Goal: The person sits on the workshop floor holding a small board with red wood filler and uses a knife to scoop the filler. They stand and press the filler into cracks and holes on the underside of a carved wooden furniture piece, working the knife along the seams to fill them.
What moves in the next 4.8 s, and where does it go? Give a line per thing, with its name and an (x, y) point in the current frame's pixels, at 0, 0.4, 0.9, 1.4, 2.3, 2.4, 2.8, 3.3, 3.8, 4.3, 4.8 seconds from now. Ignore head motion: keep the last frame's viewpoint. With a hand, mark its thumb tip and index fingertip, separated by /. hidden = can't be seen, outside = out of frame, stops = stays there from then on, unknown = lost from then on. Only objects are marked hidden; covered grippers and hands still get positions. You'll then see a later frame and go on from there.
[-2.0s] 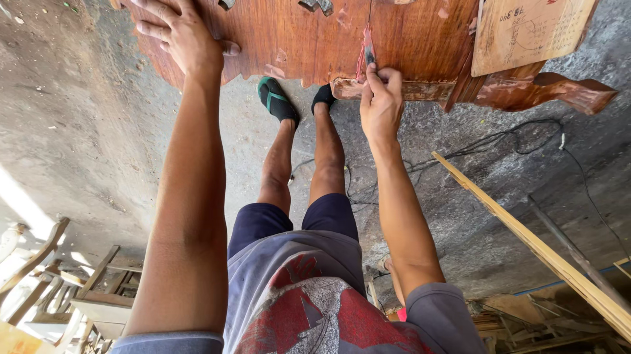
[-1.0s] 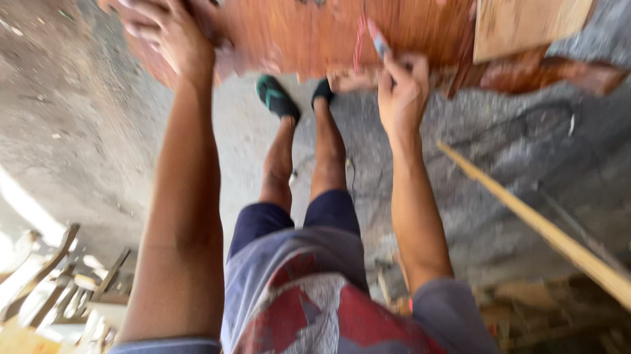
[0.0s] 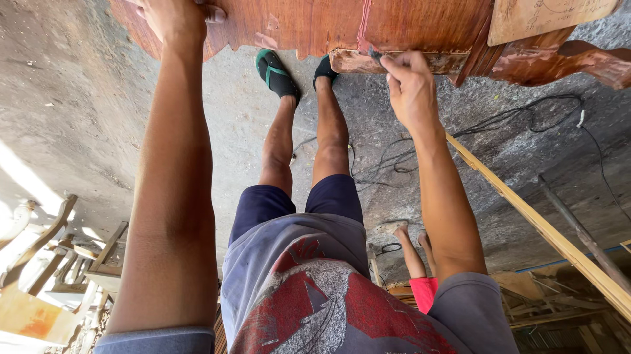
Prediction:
small metal putty knife: (374, 54) (377, 44) (390, 2) (387, 17) (381, 7) (377, 40) (389, 25) outside (393, 1) outside outside
left hand: (219, 11)/outside outside (221, 18)/outside (202, 7)/outside (219, 20)/outside (220, 20)/outside (222, 21)/outside (223, 18)/outside (227, 17)/outside (222, 17)/outside (222, 17)/outside
right hand: (388, 75)/(382, 59) (393, 71)/(389, 54) (411, 24)/(406, 8) (401, 32)/(393, 18) (404, 18)/(398, 8) (400, 40)/(392, 34) (407, 32)/(400, 25) (392, 19)/(395, 1) (395, 30)/(394, 11) (391, 32)/(391, 16) (382, 22)/(385, 10)

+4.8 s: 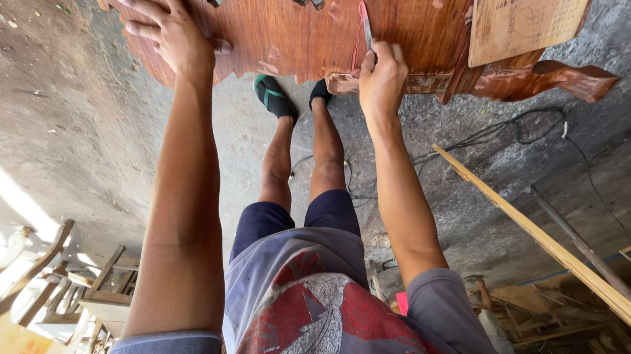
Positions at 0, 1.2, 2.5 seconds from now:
right hand: (372, 51)/(374, 41) (381, 65)/(380, 44) (377, 60)/(377, 41)

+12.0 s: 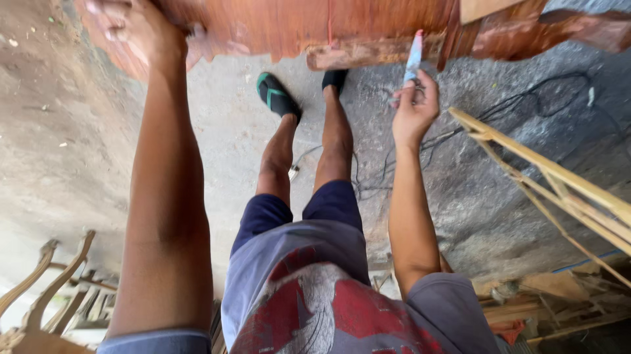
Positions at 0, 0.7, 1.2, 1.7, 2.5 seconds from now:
small metal putty knife: (413, 61) outside outside outside outside
left hand: (195, 25)/outside (180, 56)/outside (193, 53)/outside outside/(87, 20) (257, 19)/outside
right hand: (407, 83)/(415, 70) outside outside (439, 0)/outside (350, 10)/outside

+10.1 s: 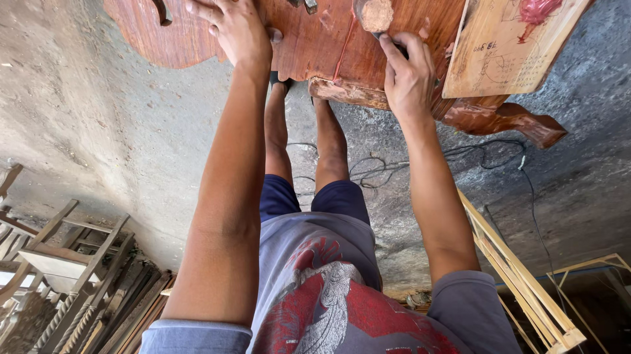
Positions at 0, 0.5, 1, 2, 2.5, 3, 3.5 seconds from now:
small metal putty knife: (379, 35) (387, 31) (350, 29) outside outside stops
left hand: (238, 9)/outside (256, 26)/outside (247, 20)/outside (265, 17)/outside outside outside outside
right hand: (392, 55)/(384, 39) (397, 45)/(381, 31) (388, 30)/(375, 25) outside outside stops

